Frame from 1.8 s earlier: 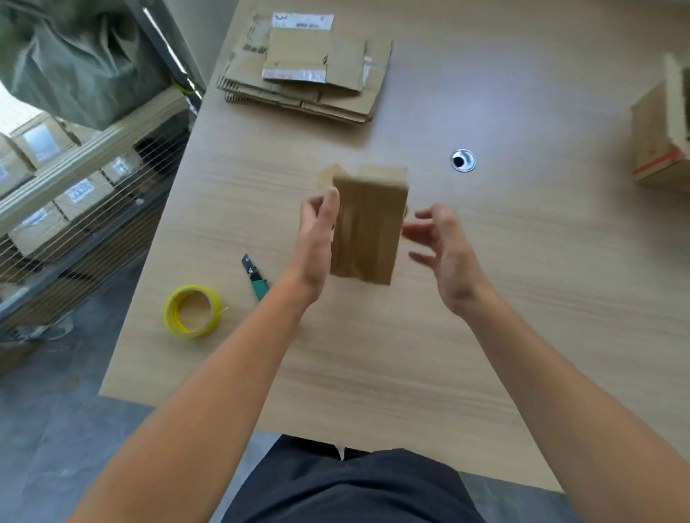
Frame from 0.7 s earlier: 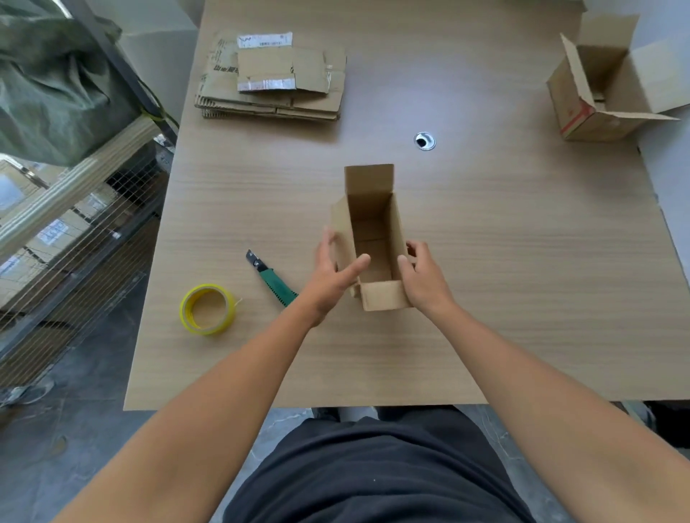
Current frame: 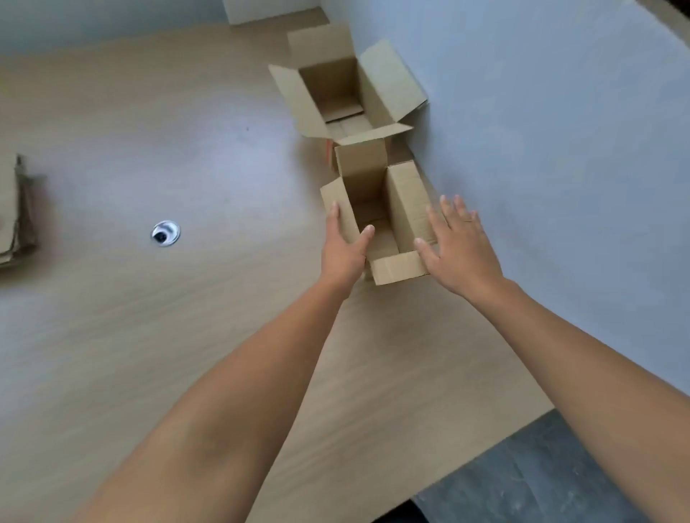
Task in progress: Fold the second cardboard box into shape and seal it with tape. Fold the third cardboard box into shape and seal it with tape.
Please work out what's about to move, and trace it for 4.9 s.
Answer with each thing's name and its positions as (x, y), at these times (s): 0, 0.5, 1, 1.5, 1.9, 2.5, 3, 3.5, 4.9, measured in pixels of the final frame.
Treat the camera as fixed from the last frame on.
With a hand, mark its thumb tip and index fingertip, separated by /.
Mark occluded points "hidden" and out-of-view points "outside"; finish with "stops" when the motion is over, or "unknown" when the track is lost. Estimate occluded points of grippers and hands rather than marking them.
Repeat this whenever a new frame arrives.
plain brown cardboard box: (379, 216) (390, 199) stops
small cardboard box with white label: outside outside outside outside (17, 361) (109, 521) outside outside outside
yellow tape roll: outside outside outside outside outside outside outside outside (38, 514)
left hand: (373, 224)/(336, 200) (251, 220)/(235, 201) outside outside outside outside/(49, 507) outside outside/(51, 506) outside
right hand: (420, 238)/(433, 204) (298, 217)/(300, 183) outside outside outside/(30, 294) outside/(122, 486) (156, 520)/(170, 449) outside/(121, 474) outside

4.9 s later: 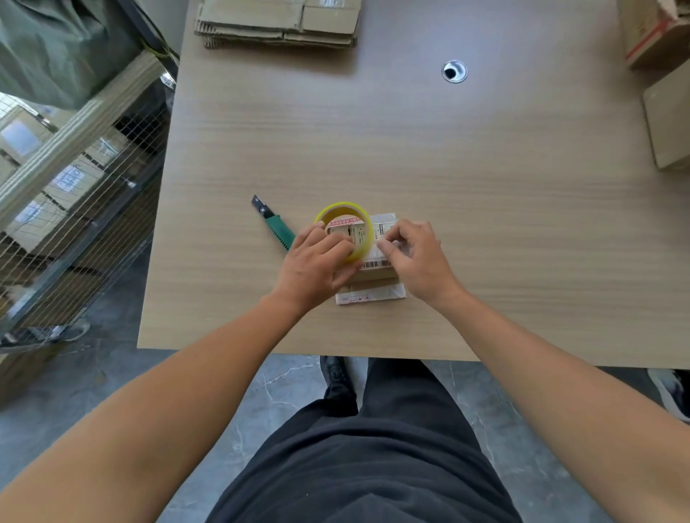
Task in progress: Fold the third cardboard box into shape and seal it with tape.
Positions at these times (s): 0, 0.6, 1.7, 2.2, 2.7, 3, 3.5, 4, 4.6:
small cardboard box with white label: (372, 261) (380, 256) (363, 266) (355, 261) (350, 261) (356, 221) (373, 179) stops
yellow tape roll: (344, 231) (346, 233) (351, 231) (285, 254) (299, 267) (307, 241) (301, 193) (301, 163) (328, 225)
green and black utility knife: (276, 223) (276, 223) (276, 223) (276, 223) (276, 223) (276, 223) (276, 223) (286, 234) (369, 198)
left hand: (358, 255)/(345, 249) (361, 253)/(342, 250) (359, 255)/(337, 244) (305, 251)/(285, 254) (322, 257)/(313, 244) (324, 220)/(322, 220) (332, 174)/(329, 176) (335, 153)/(333, 153) (351, 201)/(352, 197)
right hand: (380, 244)/(386, 249) (423, 233)/(431, 239) (400, 215)/(390, 231) (372, 224)/(383, 218) (366, 235)/(379, 203) (386, 190)/(381, 167) (317, 274)/(313, 258) (290, 231)/(290, 216) (373, 211)/(386, 199)

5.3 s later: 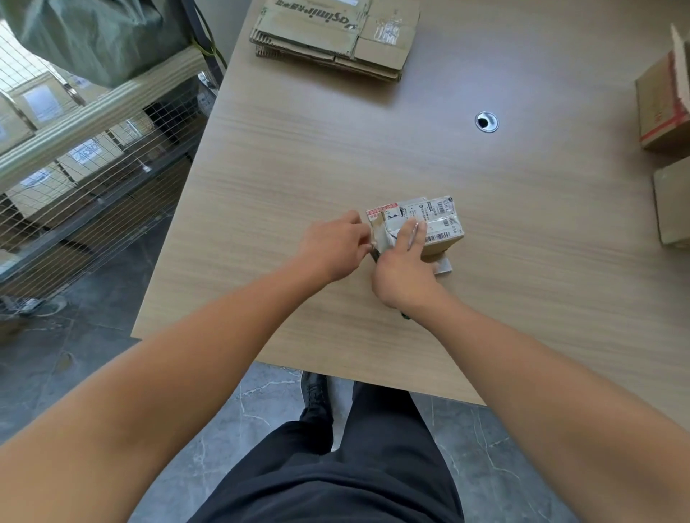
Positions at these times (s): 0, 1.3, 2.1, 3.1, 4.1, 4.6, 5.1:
small cardboard box with white label: (418, 230) (397, 214) (372, 231) (387, 218) (387, 218) (387, 218) (399, 202)
yellow tape roll: hidden (367, 230) (322, 268) (353, 296) (338, 254) (344, 232) (359, 226)
green and black utility knife: (377, 259) (431, 224) (411, 258) (416, 292) (452, 266) (427, 243) (431, 214)
left hand: (370, 239)/(363, 241) (393, 255)/(365, 219) (351, 241)/(339, 240) (374, 276)/(382, 283) (367, 247)/(353, 242) (366, 237)/(353, 233) (381, 231)/(355, 226)
right hand: (392, 270)/(395, 244) (399, 252)/(404, 223) (387, 250)/(395, 250) (385, 277)/(390, 286) (417, 256)/(423, 262) (408, 244)/(406, 249) (401, 236)/(415, 238)

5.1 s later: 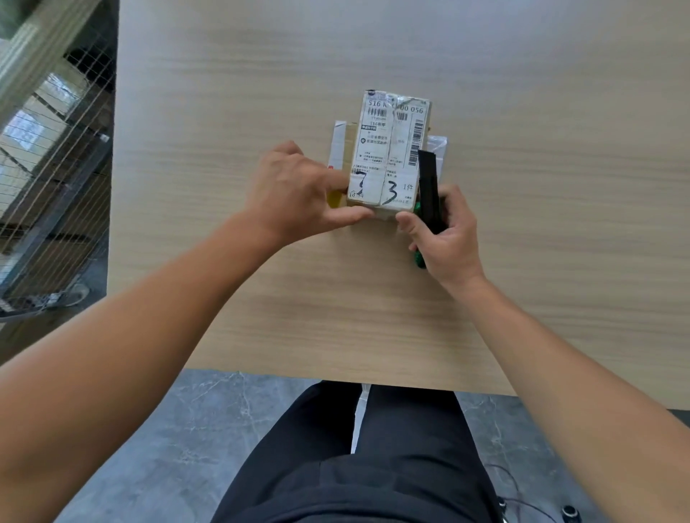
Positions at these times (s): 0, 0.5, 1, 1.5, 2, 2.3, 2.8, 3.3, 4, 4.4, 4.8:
small cardboard box with white label: (389, 154) (390, 133) (399, 128) (400, 133) (408, 133) (401, 124) (401, 117) (402, 102) (370, 141) (381, 166) (385, 171)
yellow tape roll: (335, 198) (340, 183) (360, 182) (325, 189) (320, 177) (288, 139) (357, 154) (368, 156) (291, 186) (310, 264) (343, 273)
green and black utility knife: (428, 205) (441, 187) (441, 166) (382, 221) (369, 213) (366, 226) (448, 181) (460, 158) (452, 169) (436, 170) (426, 226)
left hand: (369, 201)/(330, 200) (378, 192)/(347, 183) (393, 190)/(367, 182) (346, 184)/(344, 173) (343, 177)/(336, 178) (318, 130)/(306, 133) (375, 171)/(363, 138) (394, 178)/(372, 144) (340, 175)/(311, 151) (332, 223)/(344, 226) (353, 234)/(377, 247)
right hand: (399, 205)/(422, 201) (417, 181)/(417, 173) (432, 169)/(429, 182) (376, 216)/(383, 229) (366, 211)/(378, 216) (371, 234)/(380, 248) (446, 177)/(430, 169) (428, 143)/(442, 149) (411, 168)/(433, 176) (403, 183)/(415, 164) (374, 244)/(396, 249)

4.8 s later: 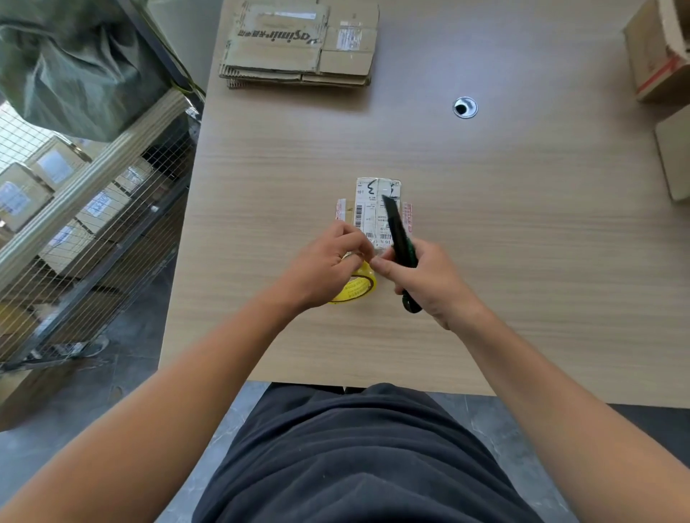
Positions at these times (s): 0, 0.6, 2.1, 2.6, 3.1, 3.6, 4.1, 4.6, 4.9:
small cardboard box with white label: (375, 213) (375, 213) (377, 192) (373, 184) (372, 179) (372, 172) (369, 179) (370, 177) (363, 177)
yellow tape roll: (353, 280) (299, 267) (347, 228) (347, 219) (345, 216) (343, 213) (341, 211) (339, 210) (339, 220)
green and black utility knife: (402, 250) (470, 236) (421, 232) (422, 204) (412, 198) (408, 192) (411, 195) (436, 194) (357, 183)
left hand: (358, 258)/(373, 262) (321, 255)/(322, 254) (374, 233)/(348, 225) (379, 216)/(355, 214) (380, 214)/(340, 216) (383, 208)/(342, 213) (366, 212)/(332, 210) (364, 215)/(343, 212) (334, 209)/(345, 208)
right hand: (371, 261)/(385, 266) (445, 234)/(451, 235) (399, 224)/(405, 234) (397, 203)/(407, 202) (383, 210)/(397, 198) (380, 205)/(395, 198) (388, 218)/(405, 207) (408, 187)/(417, 203) (356, 202)/(363, 201)

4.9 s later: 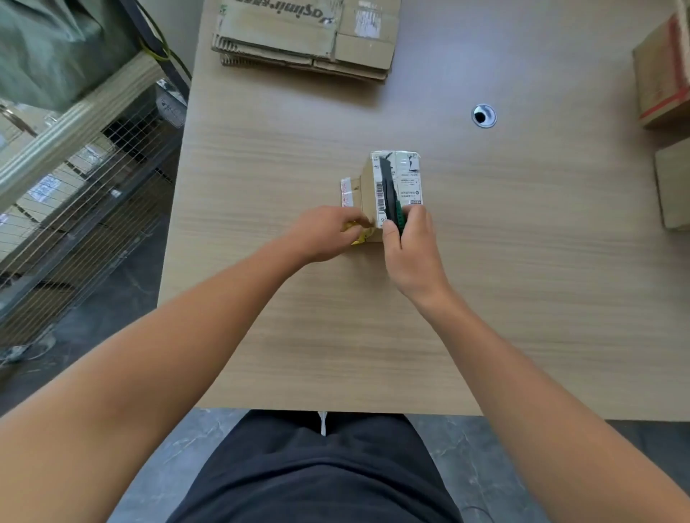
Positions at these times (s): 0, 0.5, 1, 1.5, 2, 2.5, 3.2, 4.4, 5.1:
small cardboard box with white label: (390, 192) (377, 193) (363, 192) (369, 186) (369, 186) (374, 178) (375, 176) (404, 431) (516, 495)
yellow tape roll: (359, 235) (315, 228) (274, 242) (234, 256) (232, 267) stops
green and black utility knife: (392, 203) (375, 251) (353, 256) (333, 283) (306, 269) stops
left hand: (357, 226)/(366, 222) (326, 231)/(322, 224) (333, 231)/(328, 233) (259, 281)/(266, 259) (320, 236)/(311, 213) (367, 188)/(348, 164) (349, 156)/(336, 150) (376, 382)/(390, 373) outside/(537, 465)
right hand: (389, 223)/(395, 222) (365, 240)/(375, 247) (352, 263)/(356, 260) (323, 292)/(331, 284) (378, 275)/(387, 257) (392, 190)/(393, 167) (407, 160)/(391, 150) (446, 427)/(455, 404) (526, 518)/(538, 473)

